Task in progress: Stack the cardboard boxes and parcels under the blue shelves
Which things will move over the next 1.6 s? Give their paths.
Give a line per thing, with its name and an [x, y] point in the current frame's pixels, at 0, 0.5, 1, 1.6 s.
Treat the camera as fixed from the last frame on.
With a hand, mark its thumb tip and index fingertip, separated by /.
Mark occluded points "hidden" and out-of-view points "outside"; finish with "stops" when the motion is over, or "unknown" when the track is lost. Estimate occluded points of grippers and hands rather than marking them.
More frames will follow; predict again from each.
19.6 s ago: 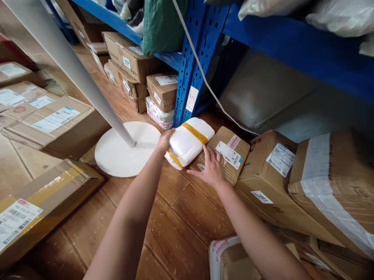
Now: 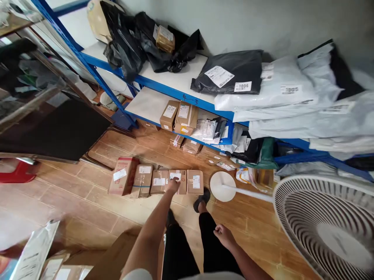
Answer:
cardboard box with blue-white label: [195, 182] [193, 177] [193, 170] [191, 151]
left hand: [178, 182]/[178, 179] [191, 188]/[187, 181] [191, 183]/[187, 170] [184, 159]/[187, 151]
right hand: [214, 231]/[218, 231] [197, 174]/[198, 176] [197, 166]/[199, 164] [191, 152]/[198, 146]

